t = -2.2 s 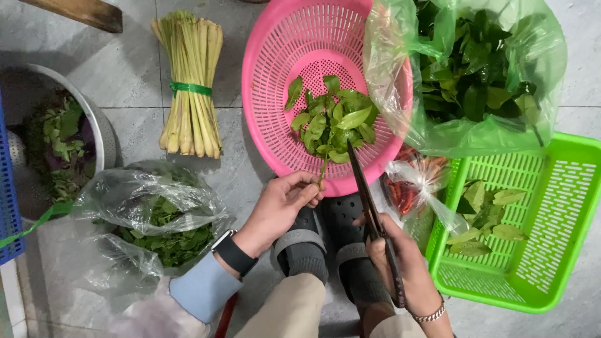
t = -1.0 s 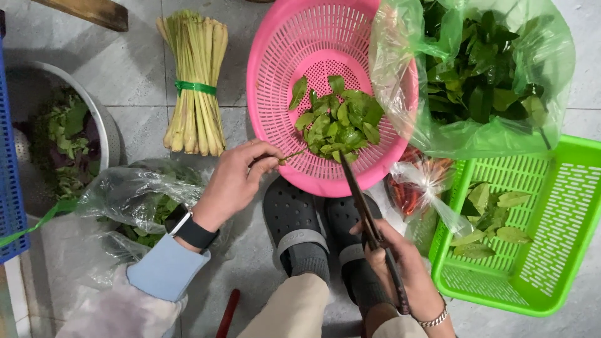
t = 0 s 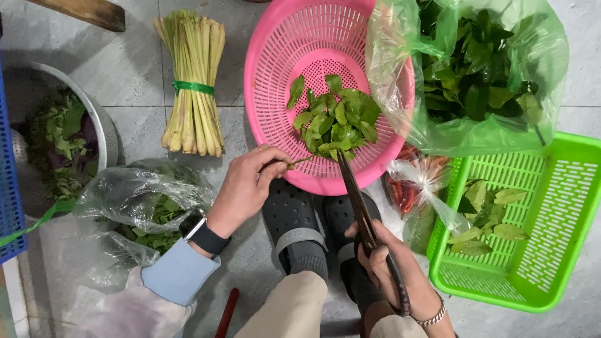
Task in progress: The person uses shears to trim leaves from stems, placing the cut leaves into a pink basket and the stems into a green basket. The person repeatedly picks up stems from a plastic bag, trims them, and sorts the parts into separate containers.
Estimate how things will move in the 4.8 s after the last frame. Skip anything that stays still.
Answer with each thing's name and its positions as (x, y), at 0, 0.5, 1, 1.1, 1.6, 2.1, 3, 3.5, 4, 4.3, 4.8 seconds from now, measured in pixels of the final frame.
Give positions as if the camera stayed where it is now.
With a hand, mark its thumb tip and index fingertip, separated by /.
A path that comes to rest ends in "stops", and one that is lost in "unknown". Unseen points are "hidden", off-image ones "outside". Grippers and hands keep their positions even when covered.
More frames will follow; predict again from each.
large dark metal shears: (366, 231) (366, 237) (365, 240) (365, 240) (363, 240) (363, 240) (366, 215) (367, 203) (387, 216) (378, 224) (386, 234)
left hand: (282, 161)/(292, 164) (260, 142)/(277, 139) (252, 138)/(273, 134) (256, 137)/(273, 135) (258, 140)/(275, 137) (259, 143)/(279, 139) outside unknown
right hand: (377, 240)/(346, 238) (378, 245)/(346, 244) (382, 256)/(346, 250) stops

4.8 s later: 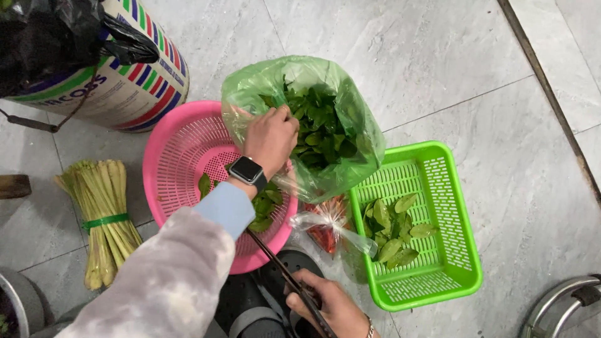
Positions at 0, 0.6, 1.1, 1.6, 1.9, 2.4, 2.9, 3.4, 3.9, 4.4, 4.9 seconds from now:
large dark metal shears: (295, 285) (297, 285) (294, 288) (295, 285) (295, 286) (295, 287) (310, 302) (297, 269) (291, 273) stops
short leafy lime sprig: hidden hidden hidden hidden hidden (292, 121) (298, 167) (219, 214) (209, 230) (205, 257) (207, 226)
left hand: (297, 136)/(289, 133) (266, 171)/(264, 153) (289, 156)/(284, 148) (285, 147)/(282, 144) (280, 139)/(263, 144) (292, 136)/(286, 140) (288, 219)/(295, 213) (219, 247)/(229, 244) (223, 262)/(238, 262) (223, 277)/(236, 269) (221, 245)/(228, 237)
right hand: (287, 294)/(287, 294) (287, 297)/(286, 295) (285, 298)/(285, 297) (286, 298)/(286, 295) (285, 298)/(283, 294) (286, 298)/(285, 294) (291, 295)/(290, 294) (304, 280)/(285, 286) (295, 283)/(279, 287) (298, 286)/(283, 287) (300, 287)/(281, 286)

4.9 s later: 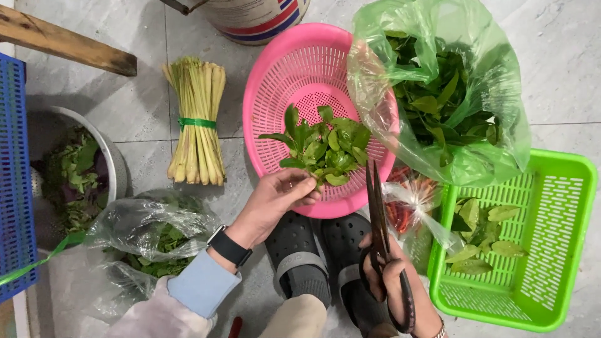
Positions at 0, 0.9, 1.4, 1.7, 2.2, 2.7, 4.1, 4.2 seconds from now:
large dark metal shears: (380, 239) (363, 258) (361, 258) (362, 256) stops
short leafy lime sprig: (304, 161) (314, 159) (319, 160) (320, 160) (321, 166) (320, 168) stops
left hand: (314, 185)/(320, 180) (313, 185)/(312, 175) (311, 189)/(310, 178) (311, 189)/(310, 176) (318, 197)/(317, 187) (318, 199)/(317, 189) (320, 200)/(318, 193) (319, 200)/(318, 194)
right hand: (395, 260)/(357, 248) (353, 270)/(350, 250) (350, 275)/(347, 256) (353, 272)/(350, 251) (363, 264)/(350, 256) stops

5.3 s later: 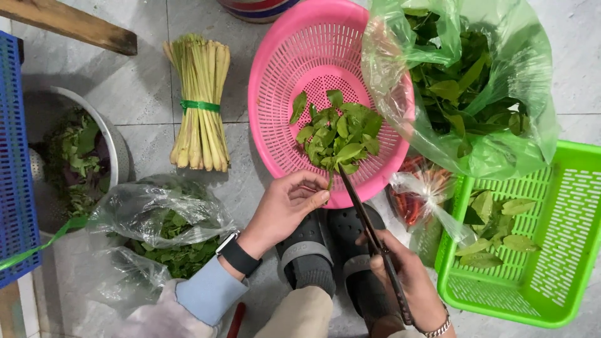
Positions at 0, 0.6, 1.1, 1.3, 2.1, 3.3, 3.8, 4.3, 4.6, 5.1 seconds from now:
large dark metal shears: (375, 241) (375, 242) (378, 241) (379, 242) (380, 240) (372, 244) (363, 209) (366, 225) (366, 240) (369, 247)
short leafy lime sprig: (332, 169) (332, 171) (331, 169) (332, 171) (329, 179) (325, 185) (297, 29) hidden hidden hidden
left hand: (329, 196)/(328, 189) (328, 196)/(328, 189) (329, 196)/(328, 190) (331, 198)/(329, 192) (329, 200)/(327, 195) (325, 196)/(324, 195) (302, 56)/(296, 40) outside (431, 104)/(426, 98) (418, 83)/(426, 78)
right hand: (373, 257)/(359, 246) (371, 258)/(358, 245) (369, 257)/(363, 236) (368, 256)/(369, 234) (372, 256)/(364, 235) (362, 260)/(361, 239) (320, 182)/(321, 175) (358, 253)/(361, 233) (357, 257)/(360, 236) (354, 258)/(357, 235)

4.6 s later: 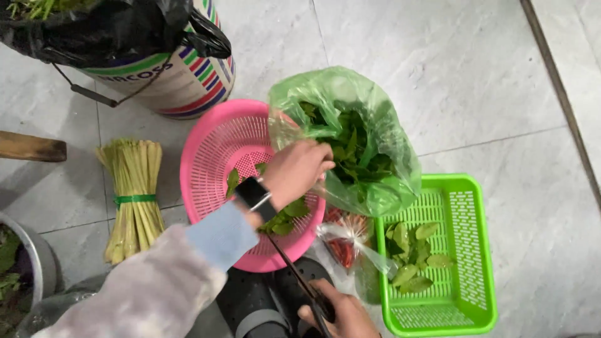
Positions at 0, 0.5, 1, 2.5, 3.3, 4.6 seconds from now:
large dark metal shears: (308, 291) (311, 297) (305, 301) outside outside (316, 290)
long sprig with large leaves: hidden hidden (381, 128) (470, 232) (458, 228) (229, 172)
left hand: (329, 167)/(325, 162) (325, 148)/(330, 144) (339, 114)/(342, 106) (450, 280)/(447, 258) (452, 267)/(446, 238) (248, 219)/(236, 197)
right hand: (301, 309)/(304, 288) (298, 311)/(301, 288) (294, 317)/(299, 293) outside outside (306, 317)/(318, 279)

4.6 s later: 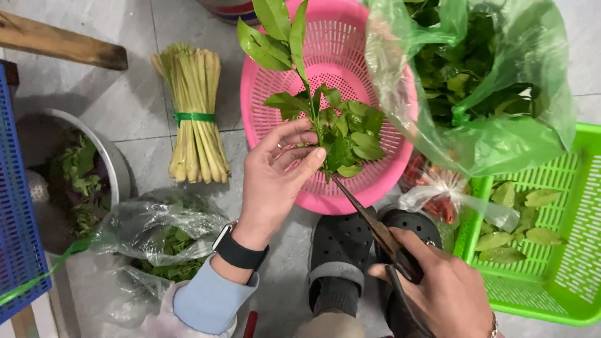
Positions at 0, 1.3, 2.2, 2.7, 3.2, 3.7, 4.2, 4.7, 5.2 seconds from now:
large dark metal shears: (387, 244) (388, 250) (389, 251) (389, 250) (389, 252) (393, 249) (455, 296) outside outside
long sprig with large leaves: (306, 89) (299, 107) (275, 122) (270, 126) (278, 127) (287, 128) (418, 144) (561, 191) (583, 199)
left hand: (325, 154)/(311, 125) (322, 171)/(306, 141) (311, 170)/(294, 145) (316, 173)/(308, 154) (326, 179)/(314, 164) (326, 179)/(312, 156) (413, 207)/(410, 174) (532, 254)/(537, 220) (554, 273)/(551, 237)
right hand: (373, 271)/(390, 232) (375, 272)/(374, 239) (380, 270)/(375, 243) (373, 278)/(383, 238) (377, 273)/(374, 245) (385, 270)/(375, 246) (441, 317)/(426, 283) outside/(492, 311) outside/(514, 335)

